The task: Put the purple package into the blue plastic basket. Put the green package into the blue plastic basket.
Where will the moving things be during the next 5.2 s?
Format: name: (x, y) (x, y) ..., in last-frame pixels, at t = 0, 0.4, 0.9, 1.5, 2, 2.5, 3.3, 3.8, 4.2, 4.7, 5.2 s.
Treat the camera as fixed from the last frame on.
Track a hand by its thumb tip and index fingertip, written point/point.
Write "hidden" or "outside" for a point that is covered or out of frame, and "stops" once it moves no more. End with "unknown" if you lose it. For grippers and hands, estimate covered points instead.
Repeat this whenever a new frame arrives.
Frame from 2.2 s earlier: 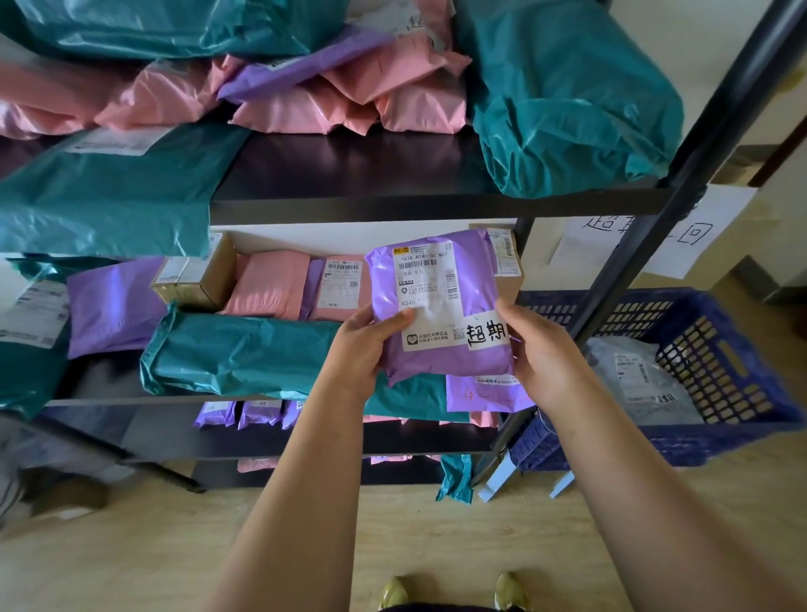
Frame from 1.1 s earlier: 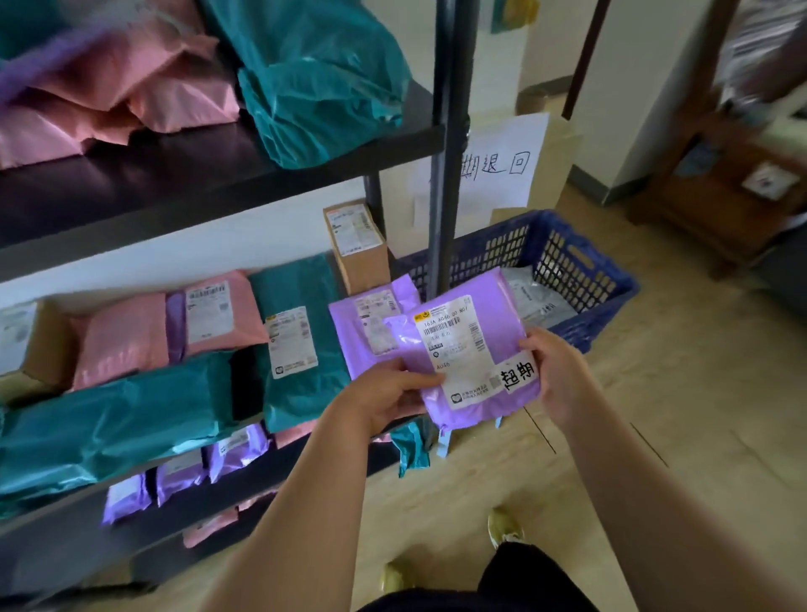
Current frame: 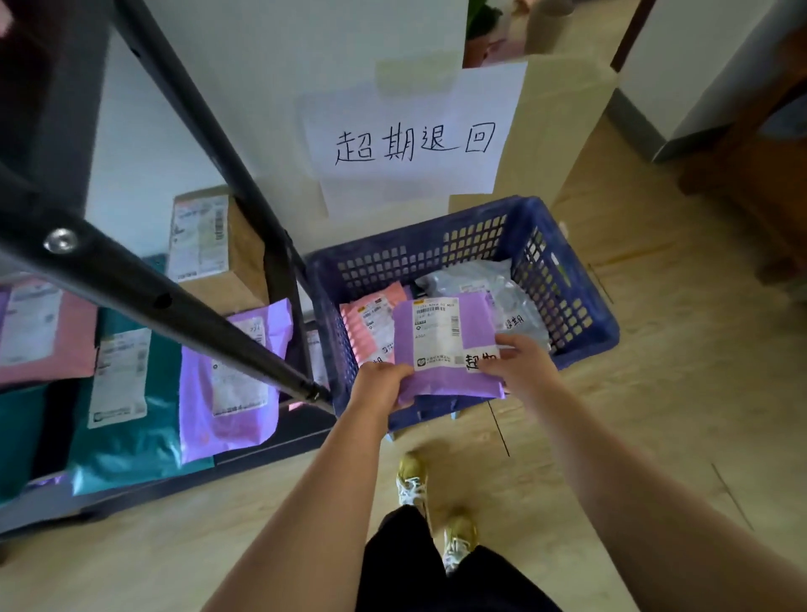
purple mailer with handwritten sticker: (448, 344) (424, 320) (387, 303) (378, 321) stops
flat green mailer with shipping label: (130, 385) (130, 385) (130, 385) (130, 385) (130, 385) (130, 385) (130, 385) (130, 385) (141, 373) (133, 366) (83, 369)
left hand: (410, 376)/(409, 384) (400, 342)/(395, 348) (383, 320)/(378, 323) (378, 339)/(368, 324) (394, 345)/(381, 329) (386, 365)/(382, 344) (211, 485)/(232, 453) (53, 469)/(77, 428) (72, 435)/(71, 404) (80, 389)/(85, 390) outside/(8, 387)
right hand: (479, 371)/(490, 346) (454, 343)/(460, 317) (420, 317)/(417, 304) (399, 320)/(396, 313) (425, 331)/(423, 324) (422, 341)/(427, 336) (295, 465)/(299, 452) (142, 445)/(164, 412) (160, 435)/(176, 404) (165, 420)/(161, 385) (155, 388)/(174, 388)

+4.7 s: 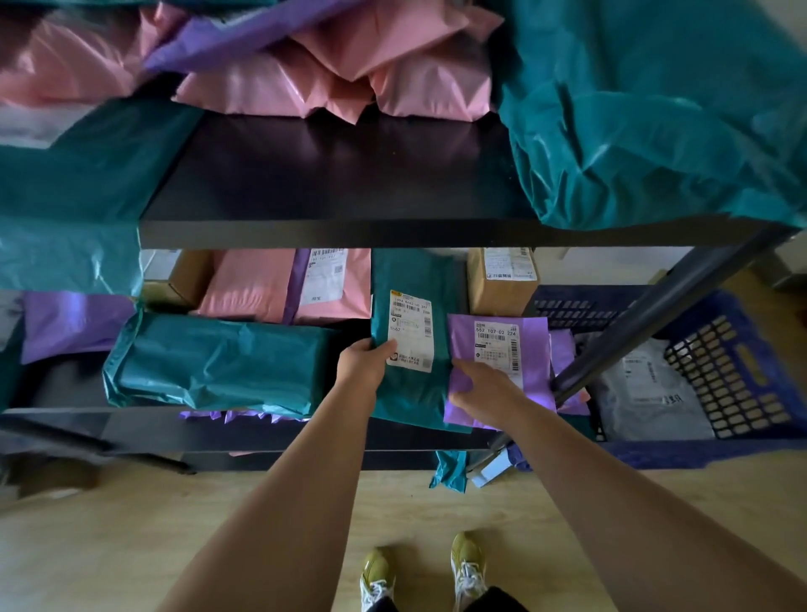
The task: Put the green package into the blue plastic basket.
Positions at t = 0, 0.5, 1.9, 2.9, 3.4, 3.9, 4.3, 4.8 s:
flat green mailer with shipping label: (414, 337) (388, 328) (418, 344) (416, 335) stops
small cardboard box with shipping label: (503, 279) (503, 279) (503, 279) (504, 278) (506, 278) (486, 283) (438, 324) (437, 351)
left hand: (394, 343)/(393, 344) (356, 329)/(356, 325) (379, 361)/(365, 340) (490, 290)/(496, 288) (491, 284)/(503, 276) (467, 292)/(463, 307) (436, 347)/(425, 332) (435, 370)/(414, 349)
right hand: (457, 389)/(443, 359) (459, 360)/(455, 365) (451, 362)/(468, 332) (538, 272)/(540, 276) (533, 266)/(528, 263) (495, 299)/(508, 303) (458, 365)/(467, 347) (450, 390)/(457, 370)

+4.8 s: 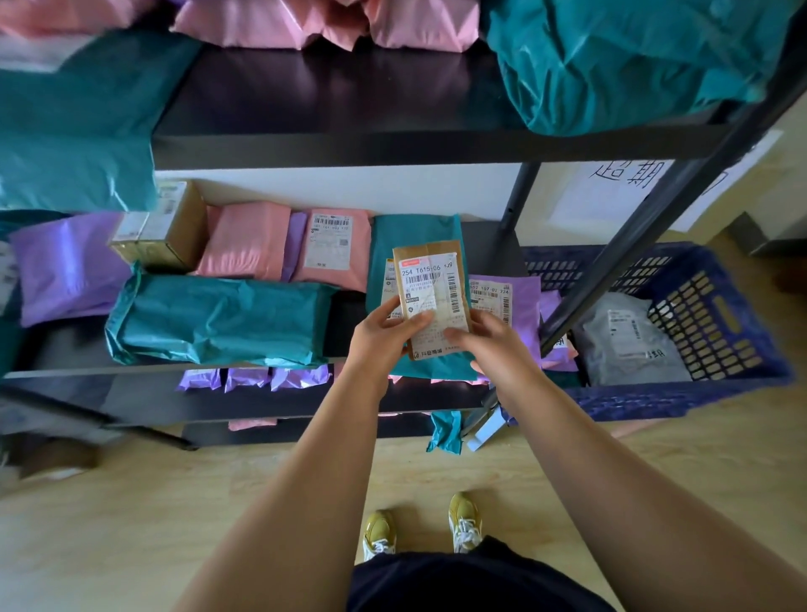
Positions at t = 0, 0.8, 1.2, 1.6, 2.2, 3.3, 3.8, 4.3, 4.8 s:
long green mailer with handwritten sticker: (219, 321) (219, 321) (219, 321) (219, 321) (219, 321) (231, 319) (234, 320) (241, 301) (272, 295)
small cardboard box with shipping label: (432, 298) (457, 267) (492, 238) (490, 223) (491, 226) (485, 229) stops
left hand: (431, 311)/(410, 296) (452, 292)/(441, 287) (493, 259)/(484, 265) (499, 254)/(500, 245) (469, 262)/(444, 235) (150, 329)/(114, 310) (143, 328)/(131, 328) (143, 302)/(128, 306) (137, 241)/(157, 274)
right hand: (446, 330)/(451, 312) (474, 292)/(478, 288) (515, 250)/(514, 254) (499, 233)/(503, 241) (498, 241)/(511, 214) (294, 320)/(331, 303) (282, 329)/(310, 323) (278, 325)/(328, 263) (321, 327)/(352, 292)

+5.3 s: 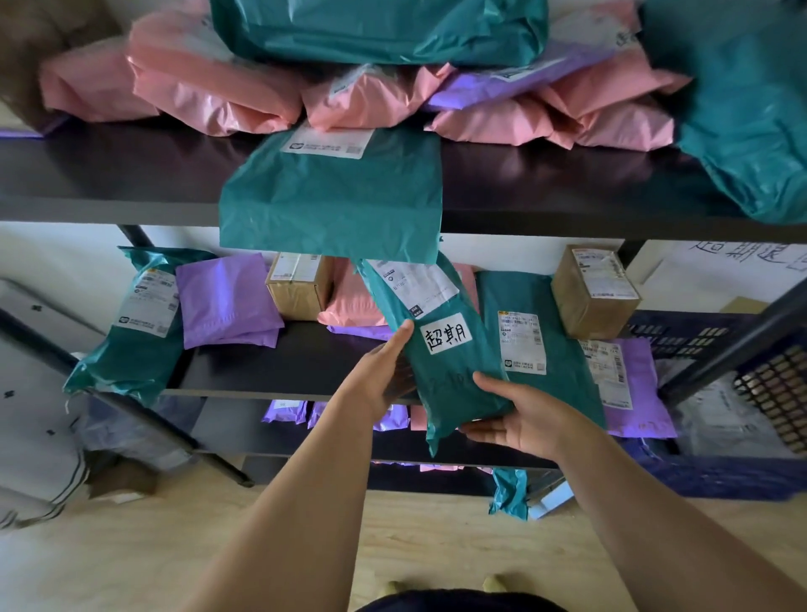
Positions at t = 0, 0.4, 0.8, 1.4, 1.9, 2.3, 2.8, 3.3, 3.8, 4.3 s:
long green mailer with handwritten sticker: (435, 343) (441, 363) (445, 376) (451, 377) (464, 381) (528, 427) (743, 512) outside outside outside
left hand: (418, 325)/(427, 347) (428, 365)/(428, 368) (422, 346)/(428, 359) (416, 325)/(434, 332) (422, 326)/(438, 331) (499, 394)/(493, 389) (714, 488)/(694, 460) outside outside outside
right hand: (468, 387)/(467, 382) (466, 355)/(456, 359) (462, 372)/(458, 358) (478, 371)/(467, 343) (489, 371)/(481, 343) (542, 446)/(543, 407) (754, 555)/(730, 494) outside outside outside

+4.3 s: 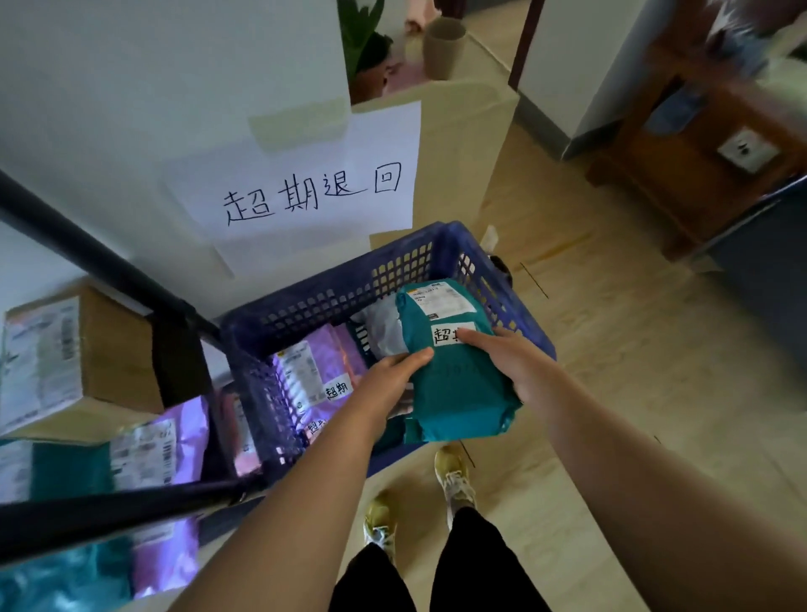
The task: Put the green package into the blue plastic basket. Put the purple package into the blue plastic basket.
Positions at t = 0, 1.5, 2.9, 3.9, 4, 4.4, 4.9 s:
long green mailer with handwritten sticker: (454, 358) (452, 330) (448, 323) stops
left hand: (434, 350)/(433, 358) (460, 356)/(455, 348) (370, 480)/(363, 458) outside outside outside outside
right hand: (450, 326)/(461, 335) (476, 350)/(477, 327) (417, 458)/(416, 413) outside outside outside outside

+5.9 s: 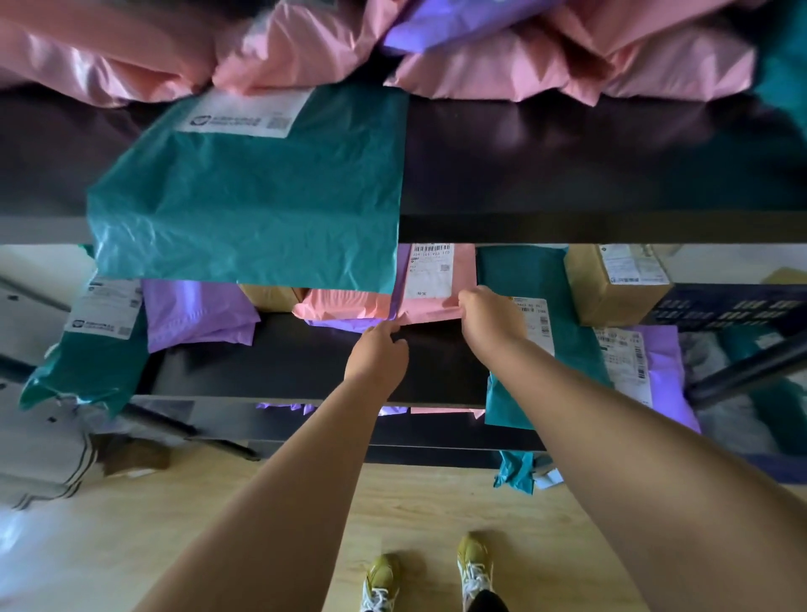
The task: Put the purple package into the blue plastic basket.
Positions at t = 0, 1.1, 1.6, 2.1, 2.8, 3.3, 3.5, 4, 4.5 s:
pink mailer with shipping label: (435, 280) (450, 335) (444, 332) (455, 337) (536, 311) (533, 293) stops
left hand: (396, 338)/(395, 322) (433, 371)/(430, 359) (426, 371)/(427, 354) (434, 371)/(432, 356) (523, 340)/(492, 333) (474, 343)/(465, 335) (432, 349)/(439, 341) (308, 331)/(305, 306) (321, 326)/(317, 310)
right hand: (475, 310)/(467, 307) (500, 361)/(511, 348) (474, 387)/(483, 366) (482, 390)/(490, 379) (558, 352)/(564, 346) (572, 340)/(573, 338) (570, 343)/(564, 342) (399, 323)/(403, 313) (375, 306)/(383, 295)

